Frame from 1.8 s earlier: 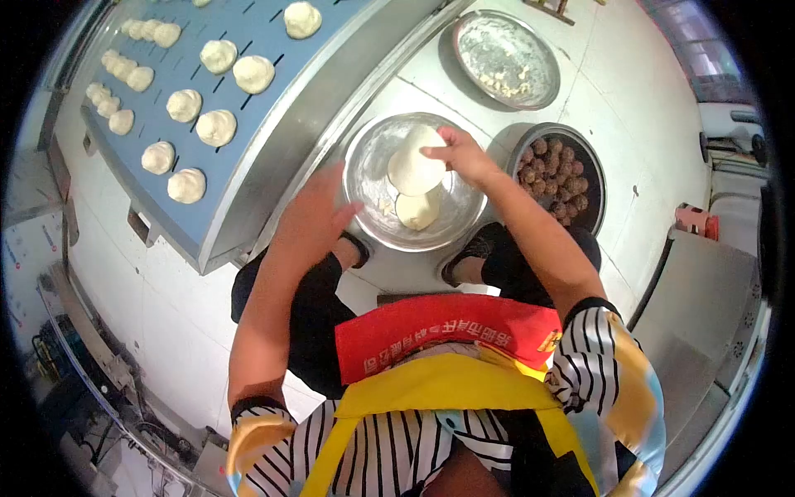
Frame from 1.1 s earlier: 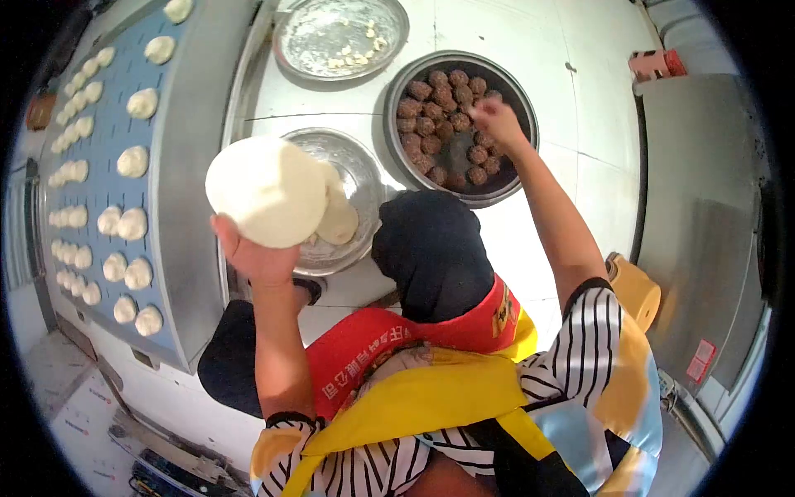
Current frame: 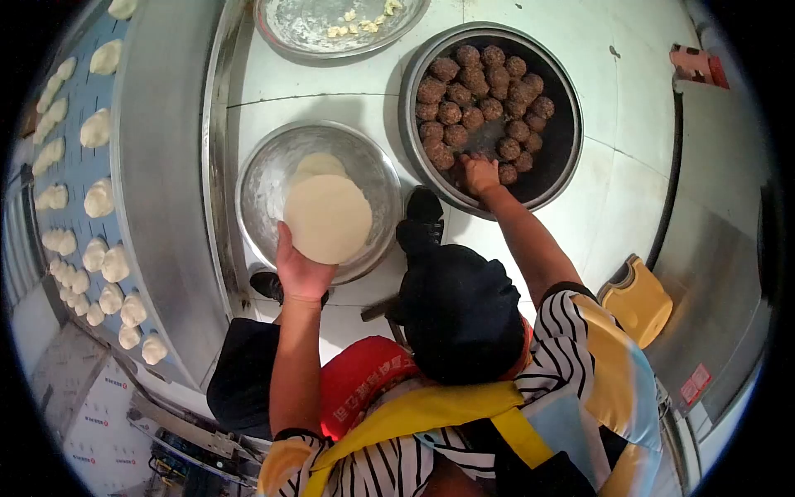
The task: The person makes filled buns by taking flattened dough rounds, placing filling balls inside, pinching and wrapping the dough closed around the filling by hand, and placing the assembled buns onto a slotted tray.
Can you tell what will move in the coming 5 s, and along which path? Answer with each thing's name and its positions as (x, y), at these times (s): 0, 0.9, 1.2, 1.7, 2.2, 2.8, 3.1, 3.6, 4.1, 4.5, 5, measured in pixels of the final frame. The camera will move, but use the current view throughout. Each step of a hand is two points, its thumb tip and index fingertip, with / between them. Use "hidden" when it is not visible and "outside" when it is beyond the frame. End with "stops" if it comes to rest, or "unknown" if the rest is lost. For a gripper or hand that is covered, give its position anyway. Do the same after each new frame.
dough round wrapped into a bun: (327, 219) (263, 402) (270, 420) (272, 431) (271, 423) (273, 409) (270, 410) (268, 395) (272, 393) (268, 392) (276, 394)
brown filling ball: (460, 171) (250, 392) (258, 423) (258, 425) (262, 418) (268, 406) (268, 408) (268, 393) (275, 394) (262, 390) (272, 392)
left hand: (276, 221)/(310, 195) (262, 405)/(235, 360) (252, 437)/(242, 401) (254, 438)/(239, 401) (255, 426)/(247, 393) (255, 408)/(242, 377) (259, 410)/(248, 382) (260, 395)/(247, 367) (263, 387)/(255, 363) (243, 389)/(235, 360) (266, 393)/(263, 366)
right hand: (468, 173)/(464, 160) (266, 405)/(229, 385) (240, 402)/(242, 388) (241, 419)/(242, 414) (251, 416)/(250, 411) (263, 406)/(257, 402) (263, 409)/(254, 405) (266, 394)/(261, 387) (271, 398)/(262, 392) (264, 391)/(260, 385) (281, 400)/(272, 394)

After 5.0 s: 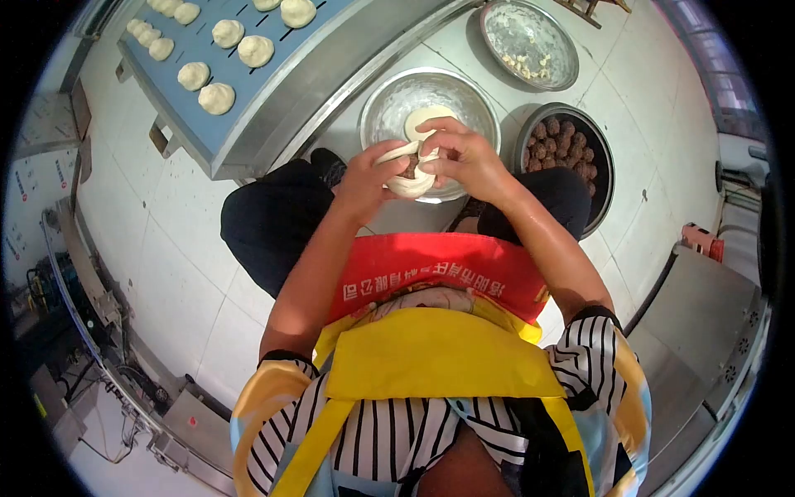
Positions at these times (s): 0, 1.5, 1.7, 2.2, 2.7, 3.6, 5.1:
dough round wrapped into a bun: (409, 170) (408, 158) (408, 162) (403, 166) (404, 157) (400, 165) (426, 167)
brown filling ball: (409, 165) (407, 147) (400, 153) (400, 159) hidden hidden hidden
left hand: (406, 160)/(408, 148) (400, 146)/(406, 135) (379, 138)/(399, 133) (363, 128)/(402, 132) (361, 130)/(396, 120) (374, 123)/(407, 133) (381, 123)/(425, 121)
right hand: (424, 170)/(426, 158) (422, 152)/(426, 140) (415, 156)/(414, 149) (412, 166)/(413, 154) (408, 148)/(410, 136) (395, 163)/(393, 122) (398, 171)/(405, 135)

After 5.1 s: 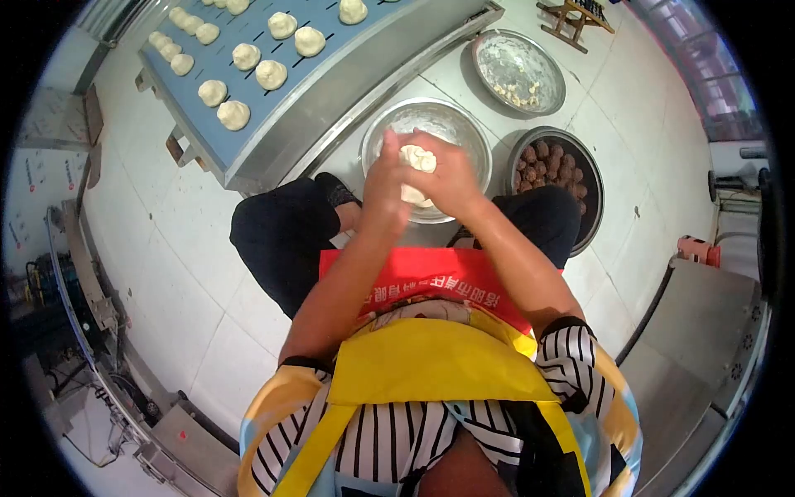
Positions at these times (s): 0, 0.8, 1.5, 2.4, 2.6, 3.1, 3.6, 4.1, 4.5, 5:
dough round wrapped into a bun: (416, 170) (414, 170) (414, 173) (412, 173) (412, 172) (408, 179) (405, 174) (391, 173) (396, 156) (394, 141)
left hand: (378, 132)/(417, 134) (384, 131)/(415, 139) (388, 138)/(418, 141) (383, 147)/(410, 145) (386, 154)/(404, 145) (386, 146)/(410, 151) (375, 144)/(399, 144) (341, 136)/(382, 144) (379, 145)/(395, 137) (406, 152)/(382, 115)
right hand: (392, 171)/(399, 143) (394, 165)/(394, 137) (391, 176)/(393, 154) (387, 174)/(387, 159) (390, 170)/(389, 151) (386, 174)/(381, 159) (386, 169)/(386, 133) (396, 171)/(410, 157) (408, 146)/(417, 135) (422, 123)/(424, 122)

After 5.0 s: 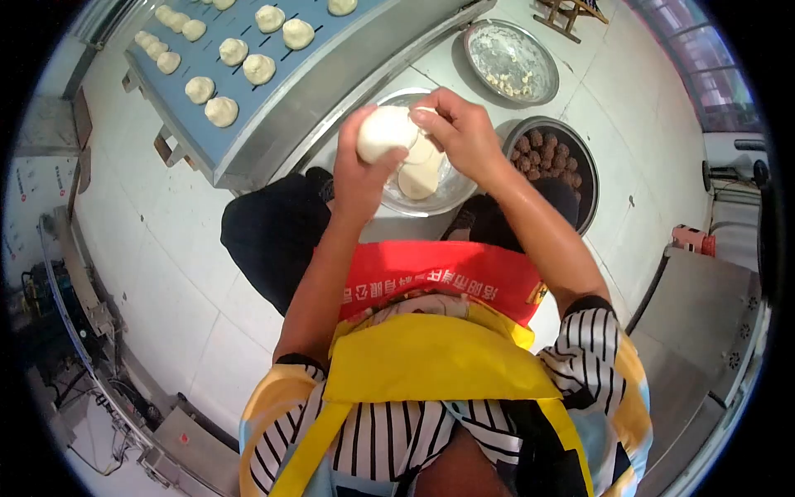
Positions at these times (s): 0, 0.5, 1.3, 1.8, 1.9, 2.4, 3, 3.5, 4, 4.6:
dough round wrapped into a bun: (388, 134) (385, 139) (408, 153) (415, 148) (409, 144) (409, 154) (404, 145) (409, 152) (399, 159) (386, 154)
small dough scrap: (425, 114) (451, 107) hidden hidden hidden hidden hidden hidden hidden hidden
left hand: (401, 145)/(375, 108) (396, 152)/(380, 121) (346, 119)/(403, 124) (369, 113)/(417, 127) (358, 114)/(409, 117) (367, 118)/(411, 125) (363, 112)/(410, 117) (369, 115)/(417, 117) (362, 119)/(405, 119) (327, 124)/(379, 117)
right hand: (417, 115)/(418, 114) (439, 95)/(440, 109) (394, 194)/(398, 118) (394, 175)/(403, 117) (387, 169)/(402, 117) (392, 179)/(397, 138) (382, 172)/(396, 121) (383, 186)/(393, 124) (380, 193)/(385, 124) (383, 187)/(374, 120)

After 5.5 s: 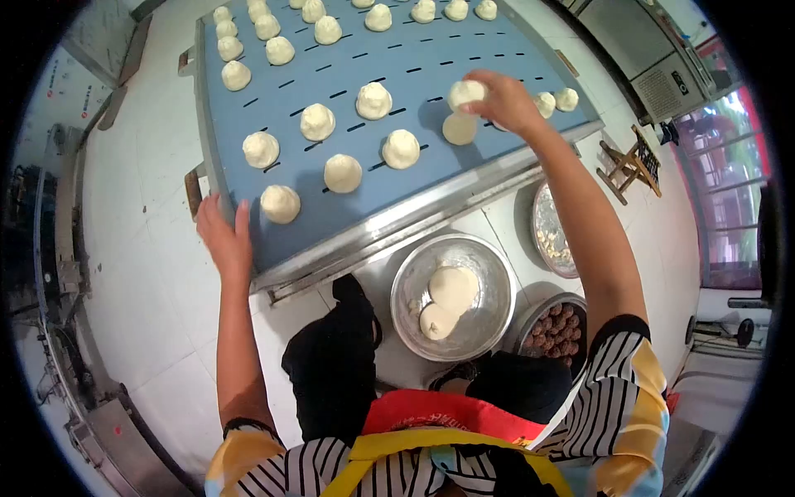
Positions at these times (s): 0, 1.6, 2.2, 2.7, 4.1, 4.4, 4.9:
dough round wrapped into a bun: (467, 96) (424, 87) hidden hidden hidden hidden hidden
left hand: (243, 206)/(213, 193) (255, 218)/(230, 204) (225, 244)/(216, 235) (421, 447)/(415, 438) unknown
right hand: (464, 109)/(467, 82) (427, 99)/(414, 80) (439, 388)/(435, 382) (450, 477)/(455, 470) unknown

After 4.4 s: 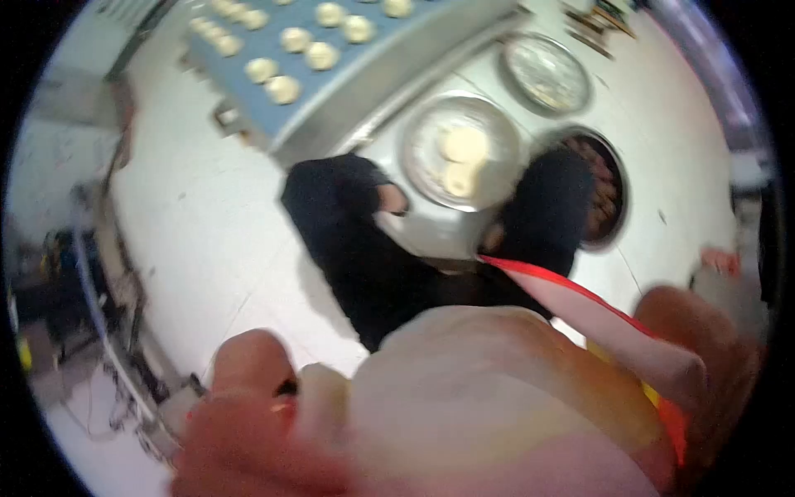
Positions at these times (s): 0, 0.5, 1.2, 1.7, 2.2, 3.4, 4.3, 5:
flat dough round: (463, 144) (463, 144) (463, 144) (463, 144) (467, 145) (529, 111) (530, 117) (468, 98)
brown filling ball: hidden hidden (571, 231) (571, 231) (571, 231) (571, 231) (576, 180) (472, 83)
left hand: outside outside (316, 274)/(325, 252) (443, 131)/(436, 133) (451, 150)/(436, 142) (499, 95)/(518, 106) (503, 102)/(519, 114) (468, 83)/(474, 75)

